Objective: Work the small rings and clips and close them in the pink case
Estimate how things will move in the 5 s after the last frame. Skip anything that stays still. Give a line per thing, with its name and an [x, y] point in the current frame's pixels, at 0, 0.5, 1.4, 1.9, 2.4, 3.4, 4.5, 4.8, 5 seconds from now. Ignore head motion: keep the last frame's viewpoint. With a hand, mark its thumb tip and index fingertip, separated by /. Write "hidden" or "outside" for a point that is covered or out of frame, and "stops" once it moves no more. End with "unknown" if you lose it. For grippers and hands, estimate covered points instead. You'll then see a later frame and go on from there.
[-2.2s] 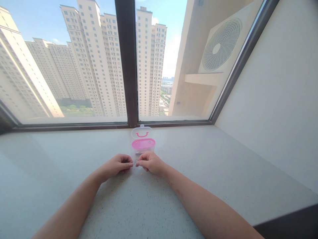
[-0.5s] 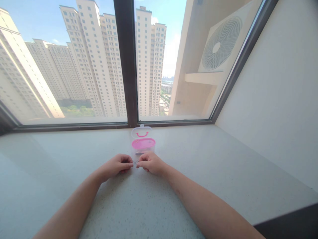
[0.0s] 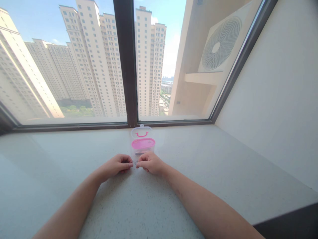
small metal ring: [133, 164] [133, 164] [134, 164] [134, 163] [132, 161] [132, 155] stops
left hand: [135, 165]/[132, 168] [134, 165]/[132, 168] [135, 164]/[133, 168] [135, 164]/[133, 168] [133, 160]/[130, 165] [131, 155]/[130, 160] stops

